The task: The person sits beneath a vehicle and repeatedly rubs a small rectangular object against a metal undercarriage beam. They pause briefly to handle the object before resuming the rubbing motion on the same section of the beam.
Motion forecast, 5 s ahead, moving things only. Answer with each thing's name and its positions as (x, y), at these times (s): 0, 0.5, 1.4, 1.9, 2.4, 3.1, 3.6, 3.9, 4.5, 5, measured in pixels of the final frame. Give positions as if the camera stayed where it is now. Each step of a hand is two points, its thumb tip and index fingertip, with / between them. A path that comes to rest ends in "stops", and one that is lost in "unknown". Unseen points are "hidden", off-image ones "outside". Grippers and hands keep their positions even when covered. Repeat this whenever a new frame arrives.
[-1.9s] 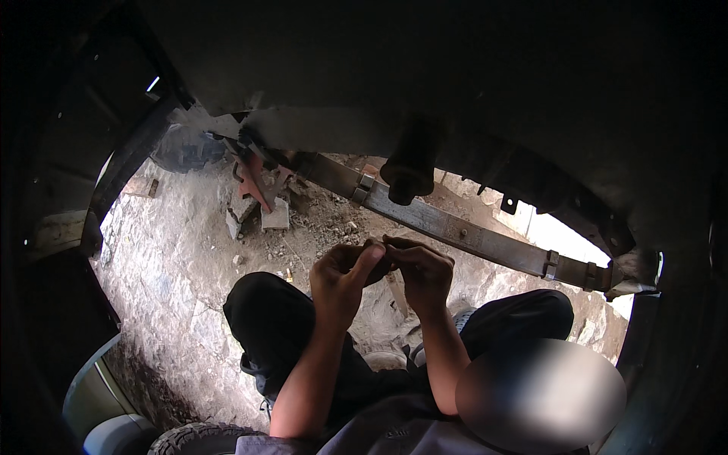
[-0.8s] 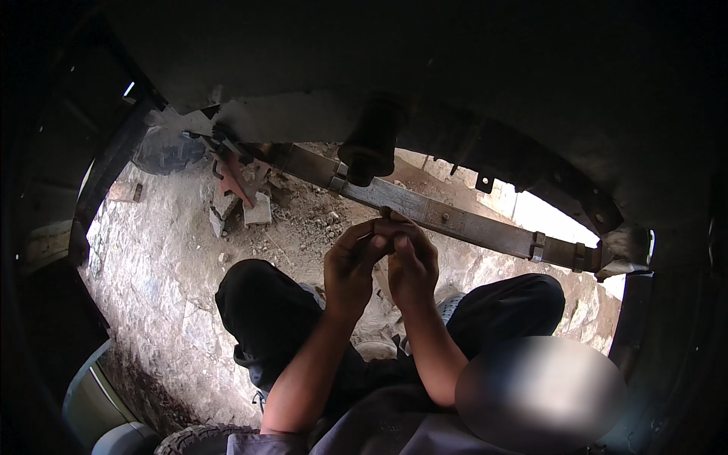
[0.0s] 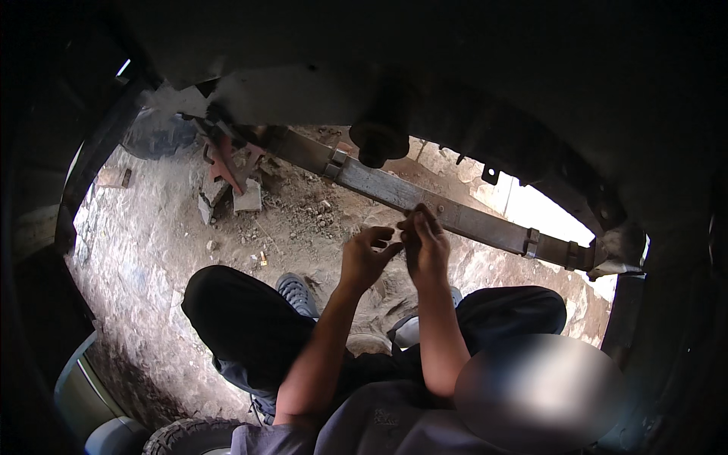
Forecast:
folded reddish-brown sandpaper: (412, 224) (401, 185) (384, 169) (388, 174) (390, 175) (380, 167) (392, 172) (373, 160) (374, 159) (365, 157)
left hand: (394, 237)/(387, 228) (331, 160)/(306, 172) (342, 161)/(332, 176) (336, 162)/(319, 176) (335, 163)/(323, 176) stops
right hand: (421, 217)/(418, 204) (394, 184)/(395, 177) (383, 169)/(381, 164) (380, 176)/(379, 169) (383, 176)/(382, 170) (374, 168)/(375, 161) (384, 173)/(383, 165) (365, 164)/(366, 157) (370, 160)/(371, 152) (362, 161)/(364, 156)

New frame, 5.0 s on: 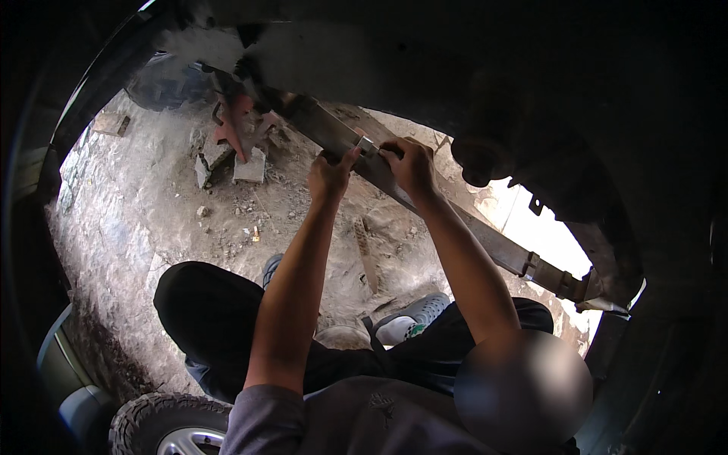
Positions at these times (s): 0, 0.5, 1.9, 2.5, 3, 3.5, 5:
folded reddish-brown sandpaper: (389, 149) (406, 162) (394, 151) (393, 151) (387, 147) (398, 156) (405, 168)
right hand: (386, 153)/(388, 148) (396, 159)/(397, 154) (389, 151)/(392, 146) (388, 151)/(390, 145) (383, 148)/(386, 142) (389, 155)/(392, 150) (397, 167)/(401, 160)

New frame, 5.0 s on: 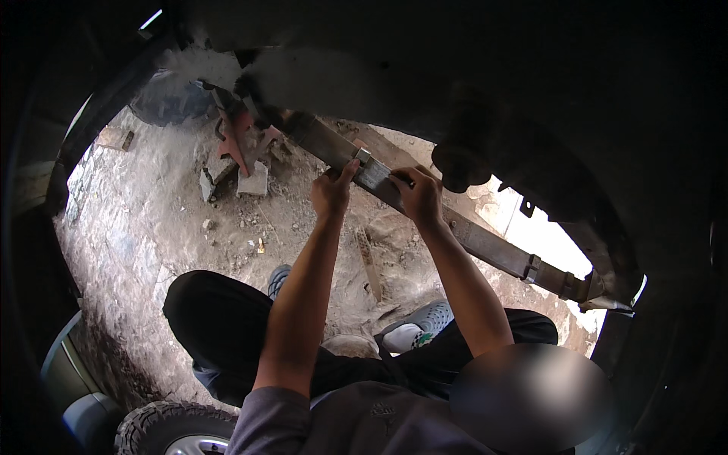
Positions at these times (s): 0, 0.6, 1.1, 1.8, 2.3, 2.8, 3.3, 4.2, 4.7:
folded reddish-brown sandpaper: (402, 177) (404, 182) (395, 171) (405, 185) (390, 174) (378, 167) (381, 161) stops
right hand: (394, 177)/(397, 170) (398, 179)/(400, 174) (387, 169)/(389, 162) (397, 184)/(401, 178) (382, 173)/(386, 167) (371, 166)/(376, 160) (374, 160)/(378, 153) stops

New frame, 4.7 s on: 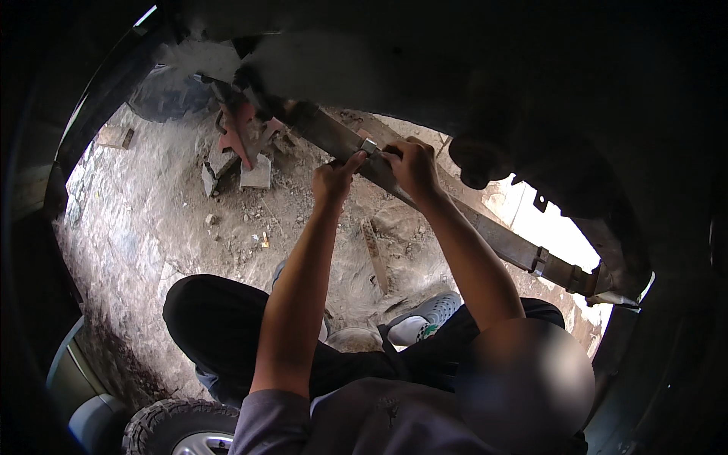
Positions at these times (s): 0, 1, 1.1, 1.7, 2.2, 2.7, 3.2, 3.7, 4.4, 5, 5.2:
folded reddish-brown sandpaper: (391, 151) (407, 166) (402, 156) (387, 146) (394, 150) (417, 167) (411, 164) (420, 155) (386, 249) (373, 252) (385, 248)
left hand: (363, 156)/(351, 175) (361, 156)/(352, 175) (362, 155)/(353, 174) (361, 156)/(350, 173) (363, 156)/(352, 168) (363, 157)/(348, 174) (361, 158)/(347, 173) (364, 158)/(351, 167) (360, 203)/(364, 216) (368, 236)/(381, 248) (378, 236)/(387, 247)
right hand: (385, 155)/(388, 148) (397, 168)/(401, 161) (391, 158)/(395, 150) (380, 151)/(381, 144) (387, 154)/(389, 148) (406, 168)/(409, 162) (401, 161)/(404, 155) (415, 149)/(414, 148) (370, 254)/(389, 235) (365, 264)/(379, 237) (383, 254)/(392, 236)

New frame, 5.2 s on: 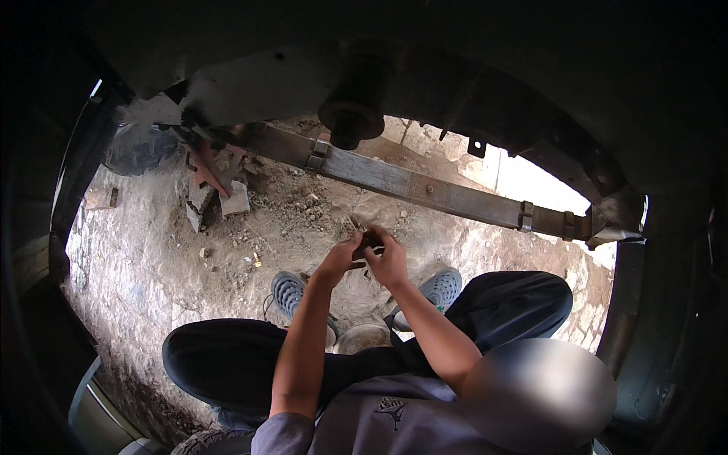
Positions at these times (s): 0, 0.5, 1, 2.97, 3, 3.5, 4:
folded reddish-brown sandpaper: (367, 240) (402, 204) (395, 180) (403, 185) (398, 183) stops
left hand: (357, 231)/(371, 239) (328, 185)/(330, 187) (328, 166)/(324, 172) (312, 160)/(313, 175) stops
right hand: (367, 246)/(371, 227) (391, 207)/(398, 195) (391, 182)/(391, 176) (400, 191)/(398, 184) (393, 188)/(392, 181) stops

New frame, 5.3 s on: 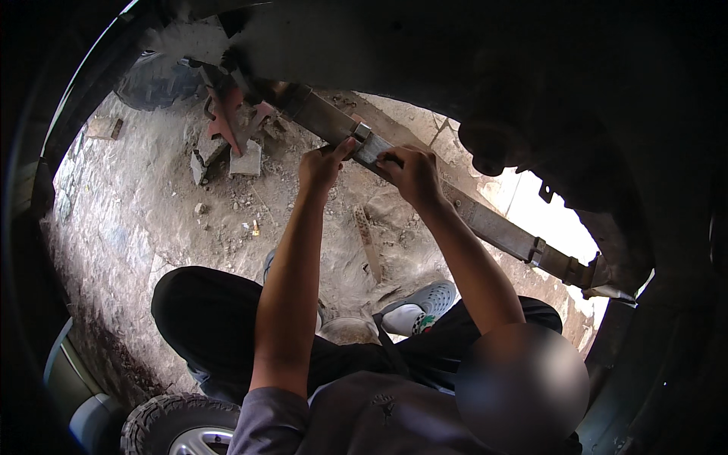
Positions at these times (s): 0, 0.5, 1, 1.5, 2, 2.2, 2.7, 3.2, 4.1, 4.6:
folded reddish-brown sandpaper: (388, 160) (379, 139) (382, 138) (381, 148) (393, 164) (386, 234) (338, 240) (334, 238) (313, 207) (314, 210)
wooden-handled wire brush: (369, 245) (369, 245) (369, 245) (369, 245) (369, 245) (369, 245) (366, 237) (367, 233) (386, 133) (379, 145)
left hand: (352, 143)/(341, 154) (354, 140)/(346, 151) (355, 143)/(345, 154) (355, 141)/(346, 155) (351, 141)/(342, 158) (353, 166)/(362, 175) (336, 240)/(345, 230) (328, 234)/(338, 223) (303, 205)/(309, 190) (305, 209)/(310, 194)
right hand: (381, 161)/(382, 154) (378, 144)/(377, 137) (377, 140)/(379, 136) (378, 147)/(381, 142) (384, 166)/(387, 160) (379, 229)/(389, 219) (360, 257)/(381, 233) (362, 255)/(377, 243) (372, 157)/(392, 136) (363, 175)/(387, 150)

